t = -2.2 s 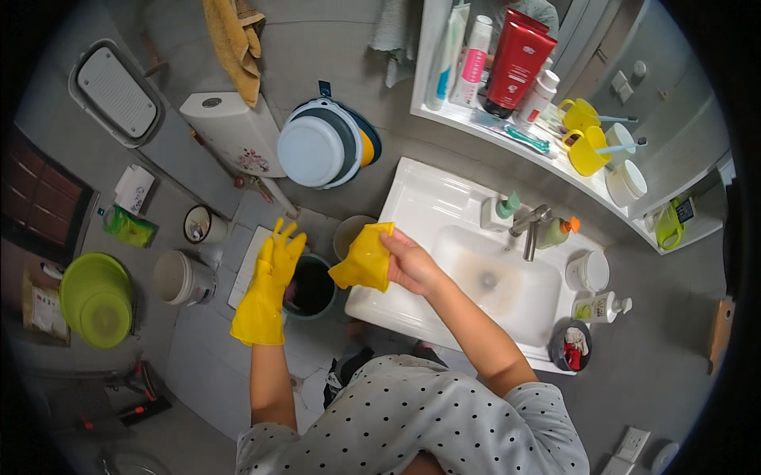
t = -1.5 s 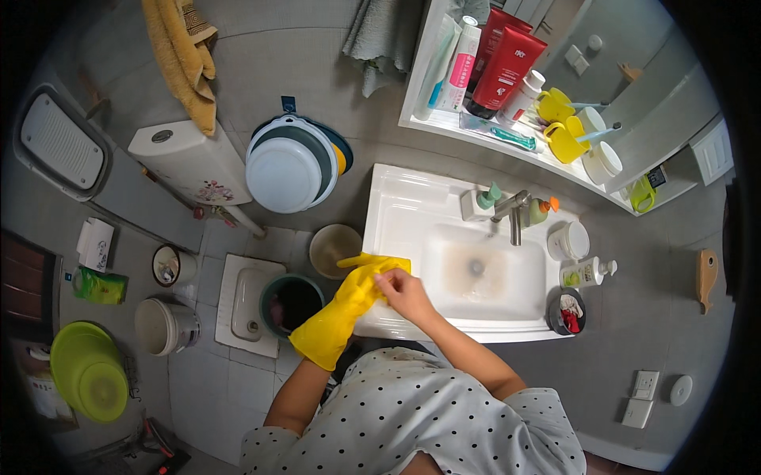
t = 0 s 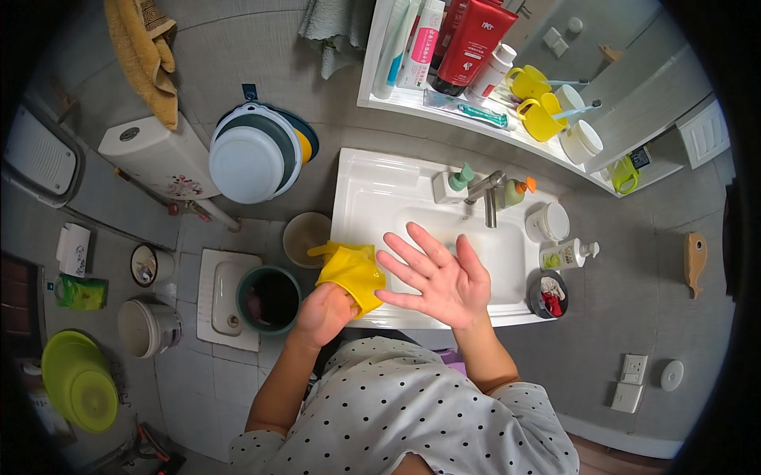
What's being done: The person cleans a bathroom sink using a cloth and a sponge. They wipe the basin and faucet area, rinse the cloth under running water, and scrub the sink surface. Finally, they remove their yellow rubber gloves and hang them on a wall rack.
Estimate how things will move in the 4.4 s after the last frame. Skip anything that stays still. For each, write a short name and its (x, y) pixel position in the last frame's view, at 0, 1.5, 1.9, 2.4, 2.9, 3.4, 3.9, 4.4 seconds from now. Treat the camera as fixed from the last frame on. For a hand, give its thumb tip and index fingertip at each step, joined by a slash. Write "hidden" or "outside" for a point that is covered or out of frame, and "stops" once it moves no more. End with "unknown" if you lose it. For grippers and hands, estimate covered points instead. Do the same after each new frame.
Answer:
yellow rubber glove: (353, 279) (357, 290) (351, 323) (347, 330) (324, 304) (313, 273) (302, 283) (295, 258)
left hand: (335, 277)/(358, 260) (334, 291)/(328, 285) (323, 333)/(316, 322) (270, 331)/(298, 348) (304, 283)/(344, 272) (316, 259)/(323, 261) (282, 260)/(290, 272) (287, 261)/(306, 239)
right hand: (464, 236)/(404, 224) (375, 268)/(369, 255) (380, 300)/(369, 290) (370, 299)/(359, 290) (359, 336)/(347, 336) (344, 302)/(348, 287) (368, 311)/(362, 304) (371, 289)/(365, 271)

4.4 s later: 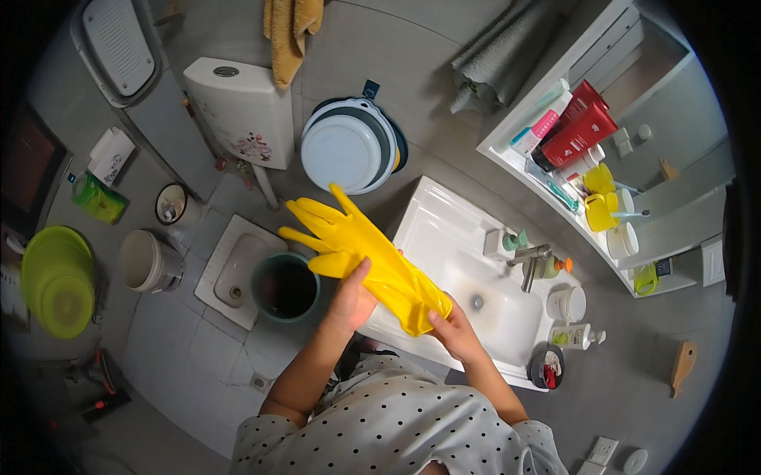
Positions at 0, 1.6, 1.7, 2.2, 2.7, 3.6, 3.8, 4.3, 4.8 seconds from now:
yellow rubber glove: (369, 259) (409, 344) (412, 342) (418, 315) (387, 319) (382, 297) (382, 290) (401, 327) (386, 256)
left hand: (367, 258)/(386, 245) (363, 367)/(356, 335) (362, 403)/(362, 343) (364, 384)/(350, 316) (426, 376)/(419, 347) (441, 359)/(439, 341) (437, 369)/(438, 344) (401, 364)/(422, 325) (380, 177)/(378, 185)
right hand: (427, 310)/(421, 293) (436, 337)/(443, 331) (457, 365)/(467, 351) (468, 373)/(461, 374) (458, 379)/(453, 382) (469, 332)/(466, 287) (410, 368)/(397, 291) (388, 344)/(368, 326) (374, 278)/(356, 285)

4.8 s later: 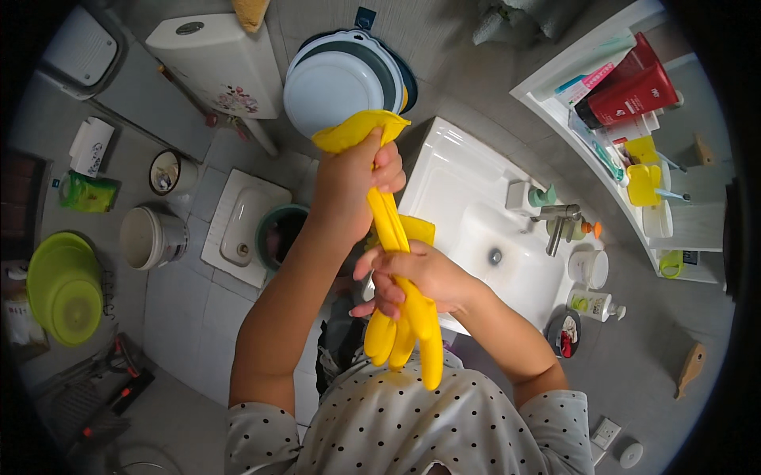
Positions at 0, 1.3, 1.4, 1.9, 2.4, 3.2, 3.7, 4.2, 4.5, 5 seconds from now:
yellow rubber glove: (416, 232) (416, 232) (416, 232) (416, 232) (416, 232) (416, 232) (415, 234) (414, 236) (402, 237) (425, 300)
yellow rubber glove: (392, 237) (530, 266) (526, 275) (509, 289) (425, 276) (385, 240) (379, 234) (400, 251) (391, 246) (380, 262)
left hand: (380, 130)/(377, 143) (481, 361)/(505, 344) (488, 364)/(505, 359) (508, 365)/(506, 363) (323, 303)/(322, 292) (323, 235)/(316, 236) (315, 216)/(320, 204) (389, 265)/(392, 249) (382, 266)/(379, 238) (368, 240)/(379, 192)
right hand: (378, 264)/(356, 274) (539, 214)/(535, 197) (524, 218)/(516, 202) (500, 230)/(493, 217) (481, 260)/(460, 238) (428, 263)/(436, 250) (425, 258)/(432, 250) (412, 250)/(420, 242) (401, 243)/(398, 233) (423, 244)/(407, 223)

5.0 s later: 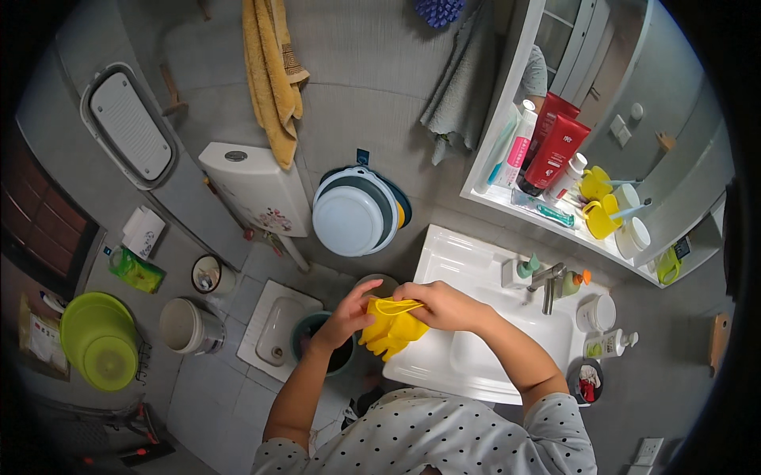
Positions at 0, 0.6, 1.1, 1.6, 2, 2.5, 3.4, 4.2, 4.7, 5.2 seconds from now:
yellow rubber glove: (396, 327) (400, 336) (448, 359) (467, 354) (446, 264) (324, 176) outside outside stops
yellow rubber glove: (384, 330) (378, 311) (394, 323) (387, 319) (333, 236) (282, 168) (369, 19) (344, 14) (329, 56) outside
left hand: (375, 316)/(382, 283) (386, 317)/(383, 310) (384, 309)/(379, 296) (392, 291)/(386, 278) (331, 159)/(327, 162) (266, 85)/(267, 91) outside outside outside outside
right hand: (413, 313)/(398, 298) (415, 322)/(407, 312) (414, 310)/(409, 296) (416, 303)/(408, 261) (459, 166)/(447, 125) (399, 109)/(401, 113) unknown

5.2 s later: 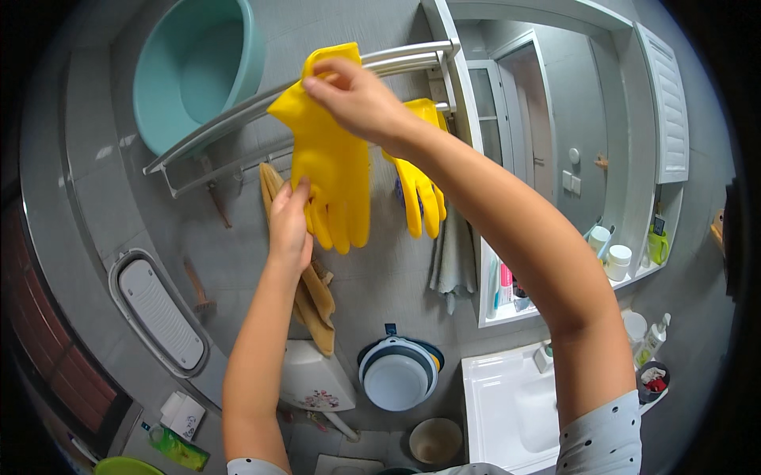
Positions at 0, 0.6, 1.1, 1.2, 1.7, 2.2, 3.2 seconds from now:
yellow rubber glove: (331, 154) (341, 178) (306, 170) (315, 175) (381, 214) hidden hidden
left hand: (304, 175)/(317, 170) (315, 153)/(321, 147) (297, 147)/(302, 144) unknown
right hand: (302, 84)/(310, 78) (309, 121)/(325, 114) (581, 353)/(578, 349) (605, 381)/(603, 375) (609, 428)/(611, 420) (600, 405)/(596, 405) (554, 418)/(555, 411)

